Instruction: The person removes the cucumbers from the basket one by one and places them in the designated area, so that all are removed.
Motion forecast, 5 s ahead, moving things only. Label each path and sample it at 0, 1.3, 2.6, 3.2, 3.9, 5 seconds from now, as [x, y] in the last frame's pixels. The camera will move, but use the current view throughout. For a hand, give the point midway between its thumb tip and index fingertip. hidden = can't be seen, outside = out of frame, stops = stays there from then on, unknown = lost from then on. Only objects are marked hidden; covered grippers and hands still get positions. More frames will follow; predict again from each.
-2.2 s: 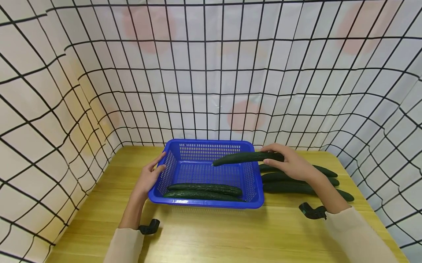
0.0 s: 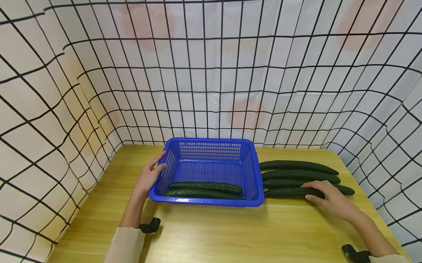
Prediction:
dark green cucumber: [206, 186] [206, 186] [206, 186] [206, 186] [205, 185] [206, 175]
right hand: [305, 191] [291, 170] [221, 168] [211, 175] [211, 185] [214, 175]

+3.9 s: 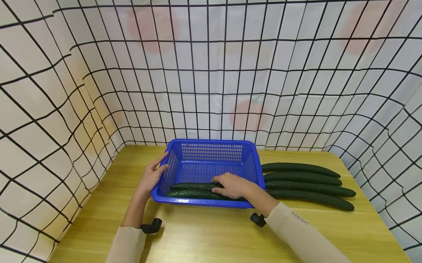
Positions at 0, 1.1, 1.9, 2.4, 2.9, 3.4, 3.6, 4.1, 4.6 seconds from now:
dark green cucumber: [207, 186] [208, 176] [224, 164] [246, 164] [274, 167] [299, 172] [304, 175] [306, 189] [303, 204]
right hand: [213, 186] [216, 176] [238, 164] [261, 164] [286, 169] [311, 176] [318, 180] [319, 194] [311, 204]

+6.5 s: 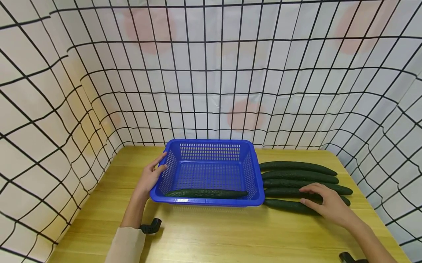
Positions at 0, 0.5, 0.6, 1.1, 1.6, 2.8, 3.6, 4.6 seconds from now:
right hand: [301, 196] [290, 182] [285, 179] [259, 169] [237, 168] [214, 182] [218, 194] [214, 188]

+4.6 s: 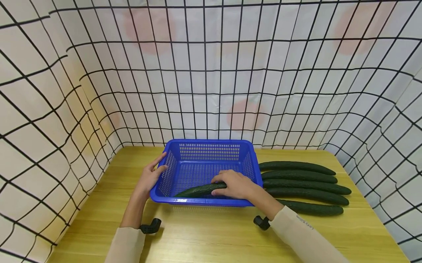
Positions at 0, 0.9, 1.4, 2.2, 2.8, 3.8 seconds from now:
dark green cucumber: [212, 188] [220, 170] [240, 171] [275, 176] [304, 187] [314, 215]
right hand: [214, 188] [228, 170] [249, 171] [282, 176] [306, 186] [312, 213]

